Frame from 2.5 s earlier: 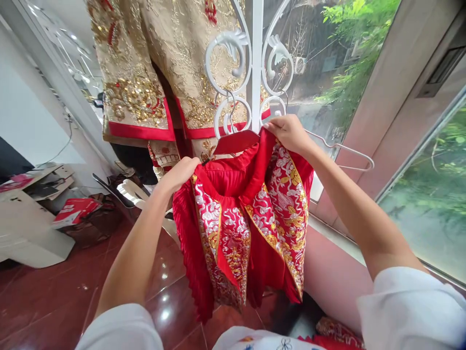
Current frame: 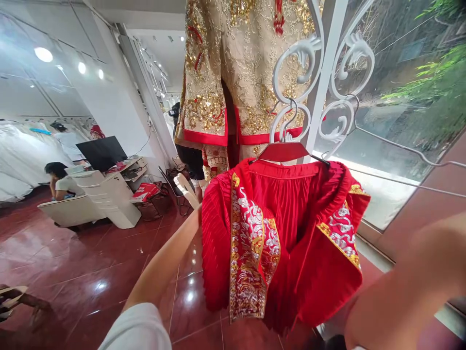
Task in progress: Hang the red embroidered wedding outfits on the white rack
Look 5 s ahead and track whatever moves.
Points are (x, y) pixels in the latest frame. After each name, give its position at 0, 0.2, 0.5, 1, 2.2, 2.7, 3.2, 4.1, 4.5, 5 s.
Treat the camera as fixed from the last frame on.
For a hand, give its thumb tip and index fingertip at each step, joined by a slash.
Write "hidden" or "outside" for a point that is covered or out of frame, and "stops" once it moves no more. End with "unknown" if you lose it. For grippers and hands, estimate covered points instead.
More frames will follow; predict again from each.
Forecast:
red embroidered pleated skirt: hidden (274, 240) (270, 241) (268, 238) (280, 242) (279, 239) (281, 237) (263, 239) (273, 245) (284, 240)
dark red hanger with black arms: (284, 152) (281, 150) (278, 152) (283, 151) (286, 151) (283, 151) (285, 149) (276, 149) stops

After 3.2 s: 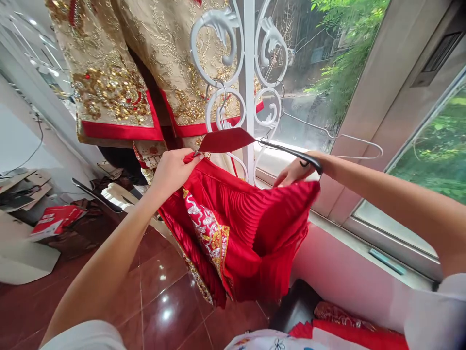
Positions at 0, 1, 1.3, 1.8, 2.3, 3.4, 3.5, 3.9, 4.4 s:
red embroidered pleated skirt: (237, 228) (220, 236) (228, 240) (238, 232) (244, 216) (219, 232) (221, 234) (218, 228) (224, 225)
left hand: (203, 158)/(194, 169) (193, 156)/(178, 166) (190, 151)/(174, 163) (195, 152)/(178, 164) (193, 155)/(183, 167) (174, 152)/(168, 174) (172, 151)/(162, 175) (159, 148)/(168, 167) (175, 212)/(166, 208)
right hand: (274, 181)/(276, 180) (274, 212)/(273, 219) (286, 188)/(297, 197) (315, 166)/(316, 138) unknown

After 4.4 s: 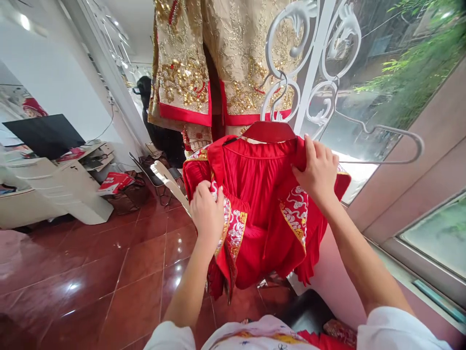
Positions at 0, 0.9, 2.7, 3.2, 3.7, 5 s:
red embroidered pleated skirt: (258, 209) (264, 218) (263, 209) (265, 203) (260, 198) (255, 200)
left hand: (220, 188)/(212, 183) (195, 166)/(199, 160) (266, 219)/(266, 204) (239, 233)/(238, 227) (240, 241)/(242, 238) (268, 292)/(263, 281)
right hand: (296, 166)/(305, 136) (258, 125)/(271, 115) unknown

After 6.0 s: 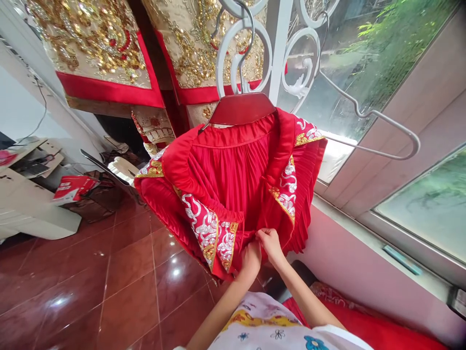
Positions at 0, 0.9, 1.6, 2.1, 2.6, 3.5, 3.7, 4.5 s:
red embroidered pleated skirt: (237, 193) (236, 193) (233, 193) (233, 193) (234, 197) (240, 201) (240, 201) (238, 213)
left hand: (256, 248)/(257, 252) (264, 201)/(266, 198) (252, 257)/(251, 249) (258, 252)/(260, 254) (250, 240)/(248, 244) (253, 223)/(255, 223) (256, 231)/(256, 235) (142, 83)/(151, 116)
right hand: (258, 233)/(259, 239) (256, 247)/(259, 253) (253, 249)/(254, 256) (261, 207)/(261, 213) (269, 205)/(267, 210) (256, 211)/(257, 216) (262, 219)/(264, 228) (295, 110)/(289, 135)

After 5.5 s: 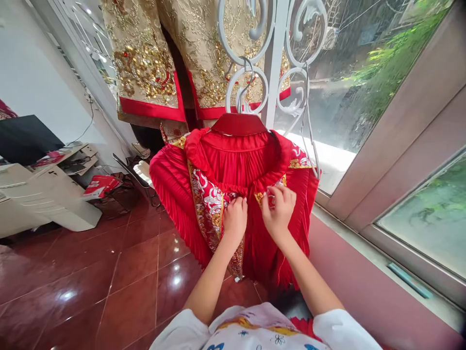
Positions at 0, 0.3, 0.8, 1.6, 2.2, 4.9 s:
red embroidered pleated skirt: (237, 199) (233, 199) (223, 198) (221, 189) (228, 199) hidden
left hand: (247, 201)/(247, 208) (249, 225)/(250, 233) (250, 223)/(242, 222) (253, 236)/(247, 228) (247, 234)/(248, 217) unknown
right hand: (267, 192)/(267, 189) (249, 198)/(252, 207) (252, 223)/(250, 234) (256, 233)/(262, 224) (253, 233)/(255, 223) unknown

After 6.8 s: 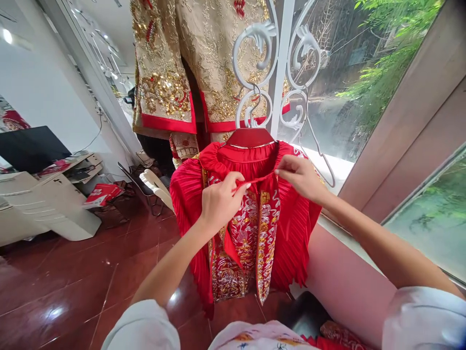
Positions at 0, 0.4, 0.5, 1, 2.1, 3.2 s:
red embroidered pleated skirt: (244, 222) (247, 221) (247, 222) (247, 214) (246, 210) (249, 213)
left hand: (244, 184)/(240, 185) (216, 179)/(221, 179) (216, 172)/(221, 170) (260, 160)/(254, 160) (241, 170)/(243, 171) (244, 176)/(238, 183)
right hand: (277, 172)/(282, 175) (290, 165)/(293, 174) (283, 177)/(284, 186) (261, 154)/(260, 162) (277, 163)/(279, 170) (302, 163)/(303, 173)

